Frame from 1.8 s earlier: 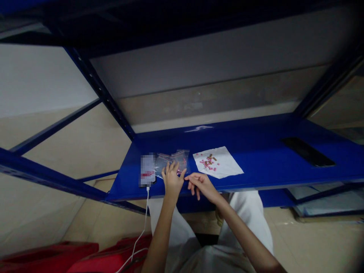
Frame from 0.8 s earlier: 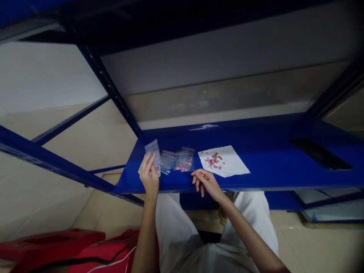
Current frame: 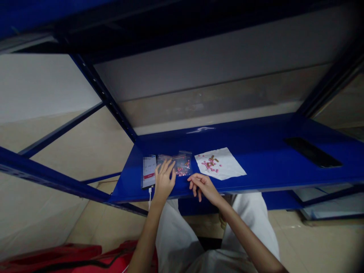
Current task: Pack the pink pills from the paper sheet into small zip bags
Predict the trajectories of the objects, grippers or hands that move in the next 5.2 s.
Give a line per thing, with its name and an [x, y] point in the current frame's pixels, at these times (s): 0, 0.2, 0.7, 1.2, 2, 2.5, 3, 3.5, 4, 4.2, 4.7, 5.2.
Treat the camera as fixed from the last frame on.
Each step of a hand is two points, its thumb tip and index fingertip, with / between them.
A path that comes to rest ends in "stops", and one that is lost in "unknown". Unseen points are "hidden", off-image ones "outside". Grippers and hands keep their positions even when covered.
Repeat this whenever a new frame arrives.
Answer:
small clear zip bag: hidden [183, 159] [182, 160] [188, 166] [184, 184] [183, 181] [182, 181] [179, 185] [180, 183] [182, 181] stops
left hand: [174, 170]/[177, 162] [186, 169]/[188, 162] [185, 165]/[188, 165] [179, 167]/[179, 167] [189, 184]/[190, 192] [186, 183]/[187, 194] [185, 185]/[188, 194] [186, 189]/[190, 194] [190, 184]/[189, 195] [191, 180]/[190, 190] stops
right hand: [192, 177]/[188, 180] [192, 177]/[188, 180] [192, 178]/[188, 181] [198, 172]/[196, 164] [191, 184]/[189, 184] [190, 190]/[187, 184] [189, 191]/[187, 192] [189, 189]/[188, 187] [191, 192]/[187, 190] [193, 186]/[192, 191] stops

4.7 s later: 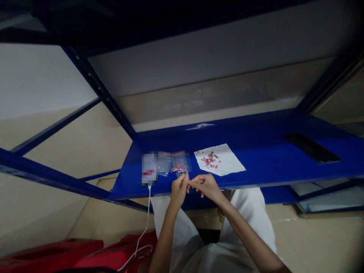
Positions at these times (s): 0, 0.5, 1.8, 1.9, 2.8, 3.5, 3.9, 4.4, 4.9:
small clear zip bag: [183, 177] [183, 177] [183, 180] [184, 179] [207, 178] [214, 157] [220, 153] stops
left hand: [188, 175]/[189, 186] [188, 176]/[189, 187] [190, 183]/[191, 190] [190, 184]/[191, 190] [201, 182]/[199, 188] [205, 152]/[203, 152] [216, 159]/[213, 148] stops
right hand: [189, 183]/[190, 185] [190, 183]/[190, 186] [192, 183]/[191, 181] [194, 184]/[192, 181] [209, 177]/[203, 161] [221, 157]/[222, 150] [224, 151]/[227, 145] [227, 154]/[227, 153] [229, 151]/[229, 152]

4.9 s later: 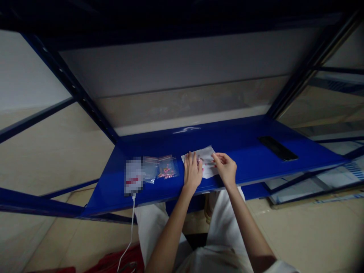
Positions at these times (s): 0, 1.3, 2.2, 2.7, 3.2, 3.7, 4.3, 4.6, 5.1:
small clear zip bag: [205, 159] [187, 178] [183, 185] stops
left hand: [202, 161]/[197, 152] [185, 172]/[179, 169] [179, 173]/[180, 174] [177, 174]/[179, 176] [176, 173]/[180, 172] [177, 175]/[179, 180] [176, 174]/[178, 179] [176, 174]/[180, 181] [177, 175]/[180, 178]
right hand: [214, 154]/[214, 155] [186, 169]/[185, 170] [184, 173]/[183, 173] [182, 174]/[182, 175] [183, 174]/[184, 173] [183, 174]/[182, 175] [184, 176]/[180, 176] [183, 176]/[181, 179] [185, 172]/[184, 176]

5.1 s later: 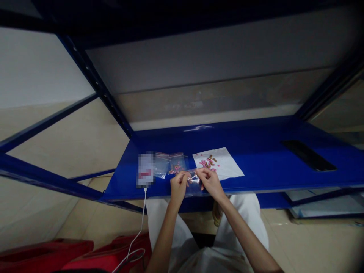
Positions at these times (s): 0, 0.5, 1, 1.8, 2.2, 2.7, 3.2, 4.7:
small clear zip bag: [194, 182] [194, 190] [166, 170] [162, 163] [165, 165] stops
small clear zip bag: hidden hidden hidden hidden hidden [177, 163] [195, 181] [200, 207]
left hand: [188, 173]/[191, 177] [190, 177]/[196, 180] [161, 159]/[162, 157] [164, 165]/[167, 163] [177, 169]/[175, 162] [174, 168]/[179, 164] [181, 185]/[189, 183] [197, 201]/[199, 216]
right hand: [196, 171]/[195, 175] [194, 177]/[196, 180] [195, 175]/[193, 176] [194, 175]/[193, 177] [193, 176]/[192, 177] [194, 176]/[192, 176] [203, 170]/[199, 173] [201, 214]/[200, 217]

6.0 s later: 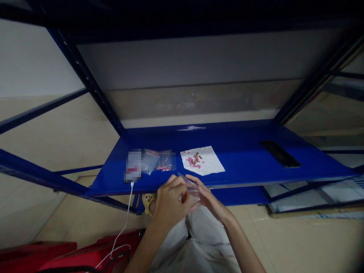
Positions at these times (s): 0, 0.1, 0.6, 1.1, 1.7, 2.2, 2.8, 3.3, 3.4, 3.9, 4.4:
small clear zip bag: [192, 190] [193, 185] [201, 154] [205, 156] [205, 157] [205, 157] [205, 154] [202, 152] [202, 152] [202, 154] [203, 155]
left hand: [185, 192]/[185, 202] [187, 183]/[189, 193] [189, 166]/[191, 159] [200, 163]/[200, 153] [199, 164]/[201, 154] [198, 163]/[201, 154] [200, 163]/[198, 152] [200, 162]/[196, 149] [199, 161]/[195, 148] [202, 163]/[200, 151] [200, 164]/[196, 150]
right hand: [196, 186]/[187, 176] [203, 176]/[190, 171] [211, 154]/[211, 149] [213, 154]/[212, 150] [211, 156]/[213, 151] [212, 155]/[211, 152] [210, 150]/[211, 152] [205, 148]/[205, 147] [206, 149]/[204, 148] [207, 151]/[209, 152] [211, 155]/[213, 156]

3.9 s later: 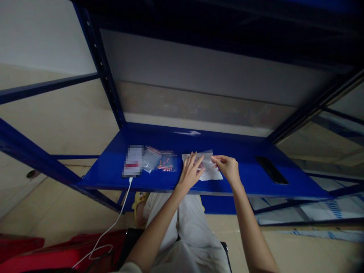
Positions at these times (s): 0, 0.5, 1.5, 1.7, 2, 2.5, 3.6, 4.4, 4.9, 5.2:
left hand: [204, 169]/[203, 156] [202, 169]/[199, 155] [201, 167]/[201, 155] [199, 166]/[201, 155] [196, 164]/[200, 156] [199, 166]/[203, 160] [204, 168]/[198, 152] [194, 162]/[196, 161] [199, 163]/[197, 156] [196, 163]/[197, 156]
right hand: [211, 158]/[211, 159] [214, 162]/[214, 163] [215, 161]/[214, 158] [212, 163]/[213, 161] [214, 163]/[213, 160] [216, 163]/[217, 163] [210, 160]/[209, 157] [209, 163]/[208, 163] [213, 160]/[214, 163] [218, 159]/[218, 163]

